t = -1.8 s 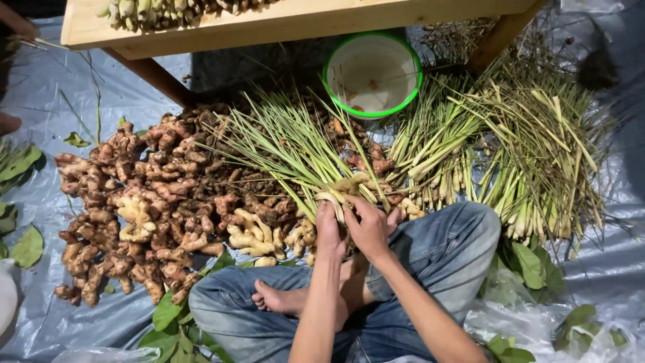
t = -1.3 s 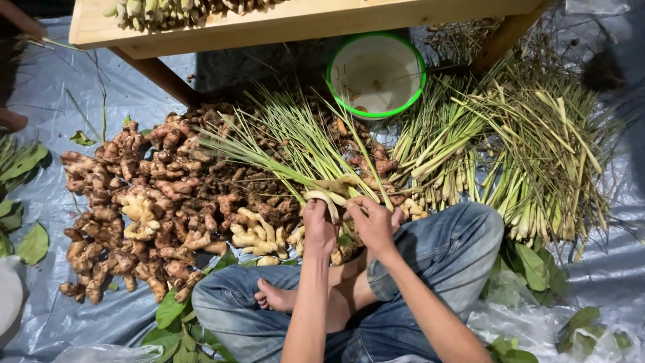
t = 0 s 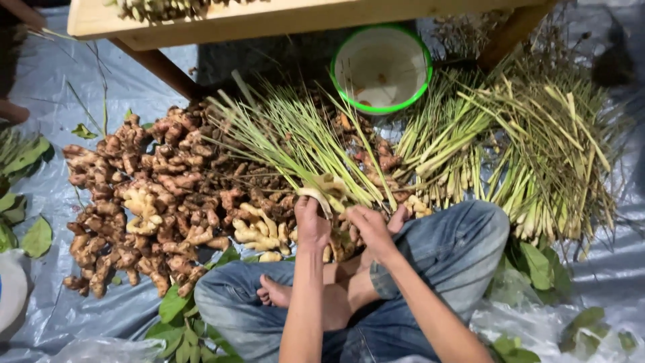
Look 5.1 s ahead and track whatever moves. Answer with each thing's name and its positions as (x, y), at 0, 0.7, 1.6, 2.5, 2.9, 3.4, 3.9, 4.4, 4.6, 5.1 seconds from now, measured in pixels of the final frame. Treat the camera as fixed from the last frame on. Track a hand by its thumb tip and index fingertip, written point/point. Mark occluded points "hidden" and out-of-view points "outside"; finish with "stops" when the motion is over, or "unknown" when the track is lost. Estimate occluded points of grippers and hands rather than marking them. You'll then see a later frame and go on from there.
stained beige wiping cloth: (324, 194) (331, 192) (335, 191) (346, 188) (325, 193) (285, 163) (250, 149) (222, 138) (213, 130) (183, 86)
long green lemongrass stalk: (282, 169) (293, 164) (302, 155) (308, 147) (285, 159) (287, 173) (295, 178) (309, 160) (317, 151) outside
left hand: (318, 186)/(318, 190) (319, 186)/(332, 183) (332, 182)/(348, 175) (336, 193)/(356, 182) (303, 176)/(327, 176) (261, 142)/(272, 142) (221, 138)/(232, 132) (190, 132)/(202, 128) (175, 125)/(187, 120) (140, 70)/(157, 62)
right hand: (349, 206)/(342, 216) (346, 218)/(348, 229) (349, 209)/(356, 215) (347, 209)/(346, 213) (343, 221)/(352, 230) (343, 222)/(352, 228) (371, 212)/(377, 217) (393, 177)/(394, 183) (402, 162)/(398, 169) (417, 76)/(406, 81)

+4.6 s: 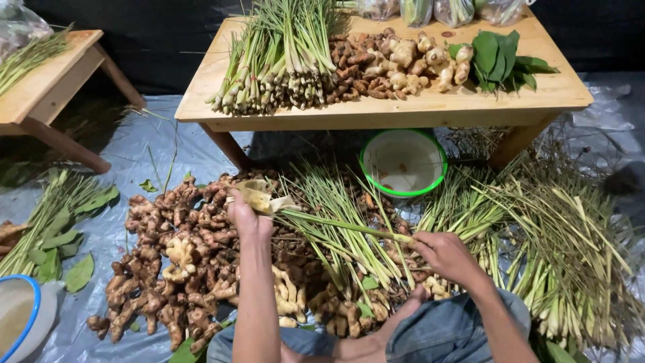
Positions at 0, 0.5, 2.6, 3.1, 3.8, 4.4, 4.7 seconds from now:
stained beige wiping cloth: (258, 197) (247, 163) (293, 189) (309, 251) (308, 257) (311, 266) (337, 273)
long green lemongrass stalk: (343, 224) (394, 99) hidden hidden hidden hidden hidden
long green lemongrass stalk: hidden hidden hidden hidden (368, 208) (353, 213) (342, 215)
left hand: (230, 189)/(239, 186) (219, 149)/(232, 145) (273, 180)/(278, 176) (295, 246)/(303, 242) (299, 259)/(301, 256) (299, 264)/(307, 260) (320, 269)/(330, 263)
right hand: (417, 242)/(414, 249) (432, 174)/(423, 176) unknown

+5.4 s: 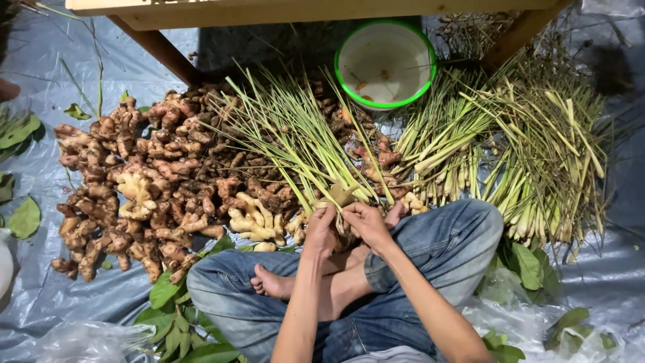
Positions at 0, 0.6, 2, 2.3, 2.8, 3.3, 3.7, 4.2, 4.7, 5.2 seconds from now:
stained beige wiping cloth: (338, 202) (333, 202) (334, 238) (343, 216) (348, 224) (348, 219) (332, 209) (322, 203) (271, 186) (240, 183)
long green lemongrass stalk: (297, 166) (283, 164) (395, 130) (378, 131) (377, 135) (368, 137) (295, 157) (280, 174) (289, 204) (311, 208)
left hand: (328, 204)/(333, 205) (320, 196)/(324, 192) (323, 216)/(334, 228) (338, 202)/(345, 211) (346, 213)/(350, 207) (346, 213)/(355, 212) (317, 189)/(316, 184) (296, 191)/(305, 185) (242, 179)/(250, 174) (208, 180)/(218, 177)
right hand: (345, 213)/(340, 212) (342, 213)/(338, 226) (371, 154)/(365, 163) (353, 175)/(355, 184) (354, 174)/(354, 178) (349, 174)/(355, 185) (346, 210)/(348, 214) (332, 233)/(336, 230) (358, 238)/(359, 242) (384, 226)/(381, 229)

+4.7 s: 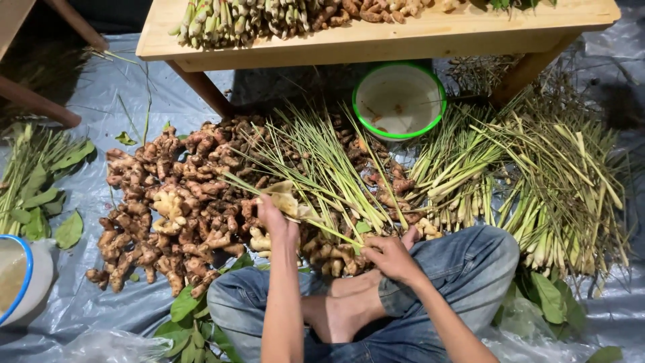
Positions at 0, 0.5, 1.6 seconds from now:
stained beige wiping cloth: (285, 201) (257, 197) (236, 131)
long green lemongrass stalk: (300, 217) (320, 221) (390, 38)
left hand: (260, 193)/(267, 190) (230, 193)/(238, 191) (207, 120)/(219, 112)
right hand: (364, 251)/(365, 254) (388, 238)/(385, 241) (422, 121)/(413, 121)

